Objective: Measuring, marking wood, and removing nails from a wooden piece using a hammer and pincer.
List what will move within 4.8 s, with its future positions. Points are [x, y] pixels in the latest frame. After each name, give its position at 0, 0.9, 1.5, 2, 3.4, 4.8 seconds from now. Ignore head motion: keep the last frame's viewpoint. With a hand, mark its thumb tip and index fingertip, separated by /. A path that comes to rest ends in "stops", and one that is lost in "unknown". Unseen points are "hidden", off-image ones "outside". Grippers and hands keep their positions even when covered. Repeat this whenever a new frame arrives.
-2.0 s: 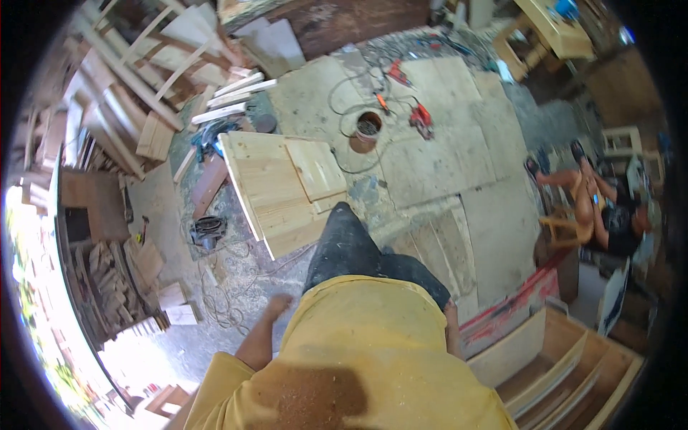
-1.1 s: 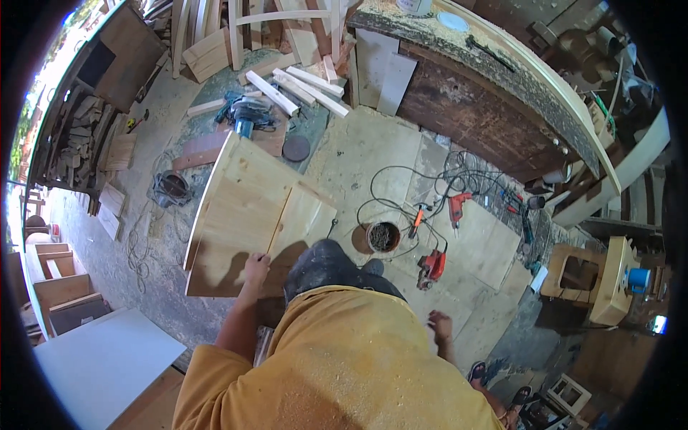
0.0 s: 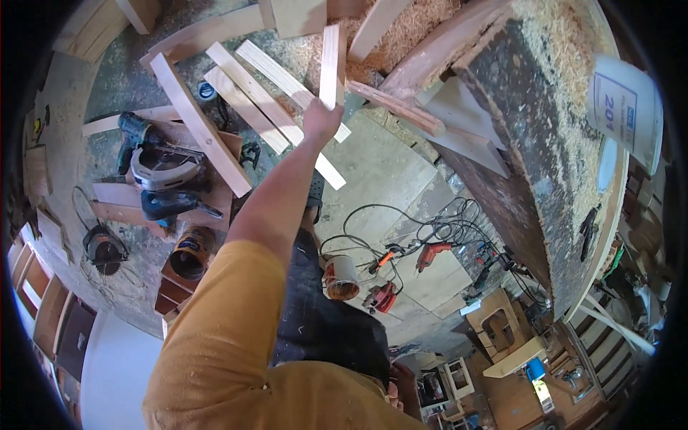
short pale wooden block: [333, 67] [238, 392] [52, 297] hidden hidden hidden
left hand: [340, 111]/[324, 107] [302, 344]/[283, 304] [60, 256]/[63, 233] unknown
right hand: [398, 369]/[395, 364] [255, 354]/[230, 292] outside unknown

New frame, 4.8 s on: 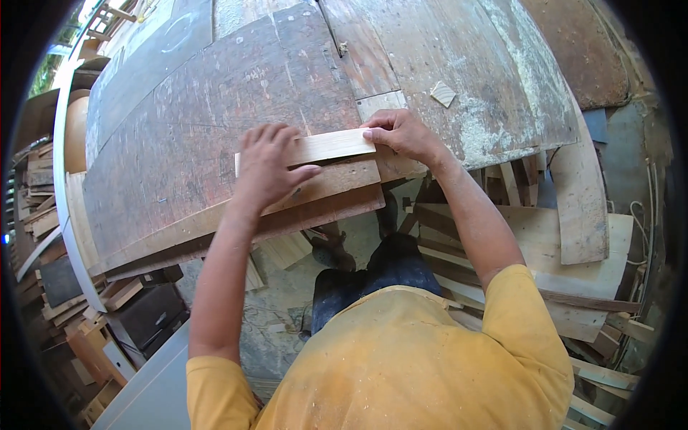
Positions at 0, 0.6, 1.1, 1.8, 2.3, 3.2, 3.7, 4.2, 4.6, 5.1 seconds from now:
short pale wooden block: [306, 149] [303, 150] [303, 153] [303, 156] [304, 154] [302, 147] [305, 145] [304, 135] [291, 82] [287, 64]
plywood saw sled with wooden fence: [226, 134] [226, 134] [226, 134] [226, 134] [226, 134] [208, 140] [215, 136] [222, 113] [214, 77] [212, 59]
left hand: [307, 161]/[292, 131] [326, 162]/[299, 141] [318, 166]/[297, 139] [321, 168]/[298, 142] [327, 164]/[297, 140] [294, 202]/[269, 134] [287, 204]/[264, 141] [284, 194]/[262, 131] [261, 139]/[250, 80] [258, 119]/[248, 64]
right hand: [367, 135]/[363, 133] [441, 181]/[434, 196] [483, 145]/[488, 133] [489, 148]/[492, 137] [483, 137]/[483, 127] [318, 210]/[303, 153] [294, 202]/[284, 142] [292, 190]/[287, 133] [276, 133]/[272, 79] [271, 112]/[268, 60]

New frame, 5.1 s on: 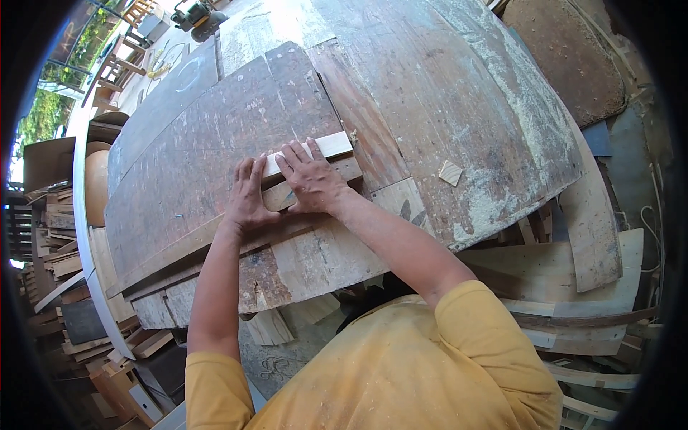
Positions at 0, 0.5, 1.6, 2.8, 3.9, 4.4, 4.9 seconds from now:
short pale wooden block: [300, 155] [299, 146] [291, 134] [280, 196] [276, 205] [205, 160] [416, 331]
plywood saw sled with wooden fence: [228, 159] [228, 149] [222, 150] [260, 177] stops
left hand: [281, 210]/[262, 157] [276, 202]/[261, 148] [273, 189]/[257, 135] [268, 227]/[238, 211] [273, 228]/[241, 221] [173, 197]/[162, 194] [393, 335]/[392, 330]
right hand: [292, 205]/[282, 155] [289, 195]/[280, 146] [284, 179]/[275, 134] [512, 222]/[510, 215] [471, 193]/[466, 189] [436, 322]/[433, 323] [351, 389]/[350, 387]

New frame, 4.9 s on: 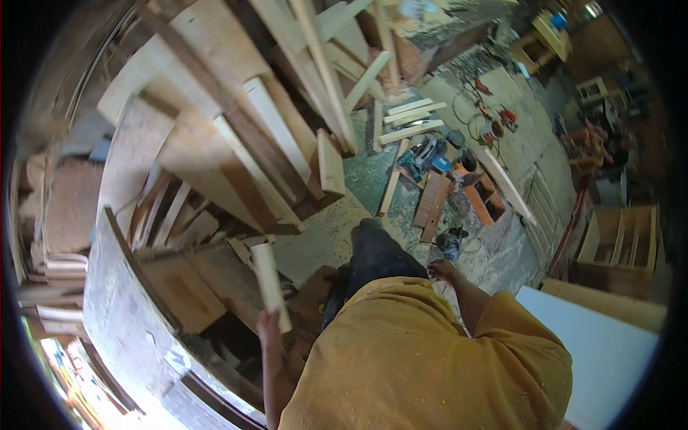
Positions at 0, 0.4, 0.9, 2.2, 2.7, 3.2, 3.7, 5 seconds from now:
short pale wooden block: [271, 286] [371, 176] hidden hidden hidden hidden hidden [398, 112]
left hand: [277, 312]/[276, 312] [382, 176]/[365, 174] [370, 152]/[365, 150] [529, 246]/[523, 246] [520, 268]/[517, 269] [554, 243]/[552, 243] [552, 237]/[551, 239] [515, 139]/[515, 143]
right hand: [428, 268]/[427, 269] [480, 280]/[477, 278] [379, 362]/[377, 359] [533, 343]/[530, 342] [593, 265]/[591, 266] [594, 201]/[592, 199] [580, 171]/[577, 170] [494, 38]/[490, 38]

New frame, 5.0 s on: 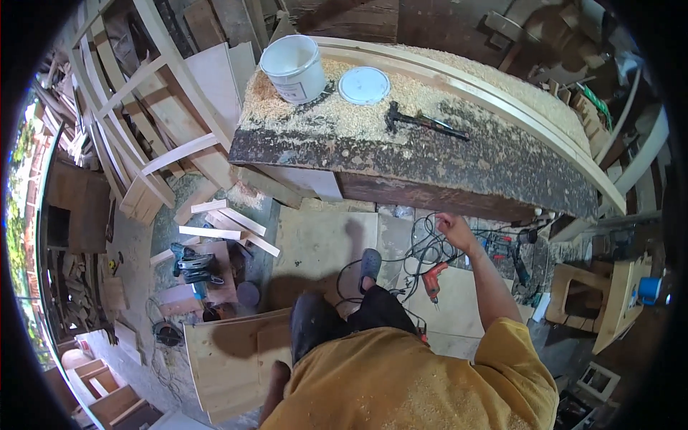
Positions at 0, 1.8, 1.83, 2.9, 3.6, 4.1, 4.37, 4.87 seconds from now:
black-handled claw hammer: [424, 121] [349, 215] [351, 215] [436, 278] [416, 154] stops
dark round metal block: [248, 293] [248, 293] [248, 293] [286, 265] [352, 134] [332, 121] [342, 132] [342, 132]
rusty bucket of nails: [355, 340] [355, 340] [355, 340] [355, 340] [355, 340] [355, 340] [350, 337] [339, 334]
left hand: [286, 364]/[285, 365] [284, 306]/[274, 320] [276, 299]/[264, 315] [300, 277]/[282, 257] [328, 148]/[351, 110] [318, 122]/[331, 93] [296, 191]/[307, 175] [318, 244]/[325, 233]
right hand: [442, 228]/[440, 222] [357, 217]/[363, 212] [359, 220]/[365, 216] [431, 285]/[438, 289] [399, 150]/[400, 150] [347, 337]/[346, 338] [340, 341]/[340, 341] [337, 324]/[337, 329]

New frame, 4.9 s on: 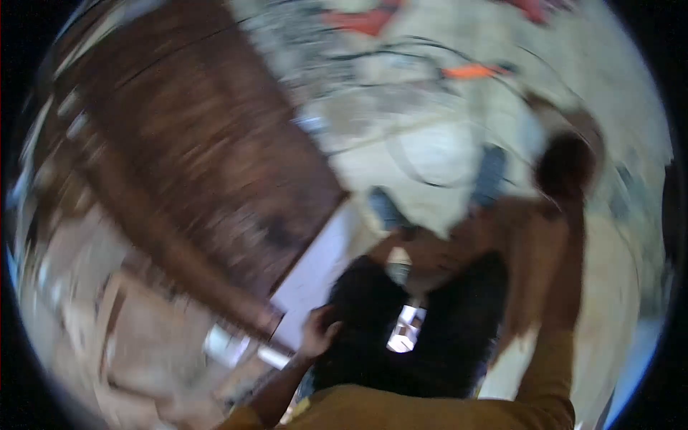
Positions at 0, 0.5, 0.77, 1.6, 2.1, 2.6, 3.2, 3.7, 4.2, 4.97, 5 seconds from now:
rusty bucket of nails: [562, 163] [528, 204] [191, 360] [97, 269] stops
left hand: [338, 324]/[330, 309] [316, 356]/[313, 346] [325, 339]/[325, 332] [109, 276]/[105, 267] [115, 252]/[119, 249] [121, 251]/[123, 247] [96, 259]/[99, 256] [99, 258]/[102, 246] [108, 245]/[105, 234] [108, 239]/[111, 237] [109, 239]/[112, 237]
right hand: [546, 167]/[554, 162] [569, 234]/[575, 228] [249, 413]/[265, 417] [82, 230]/[95, 223] [81, 182]/[90, 168] [97, 197]/[106, 180] [100, 187]/[108, 168] [96, 189]/[102, 168] [99, 191]/[106, 169] [103, 187]/[110, 165] [102, 187]/[110, 164]

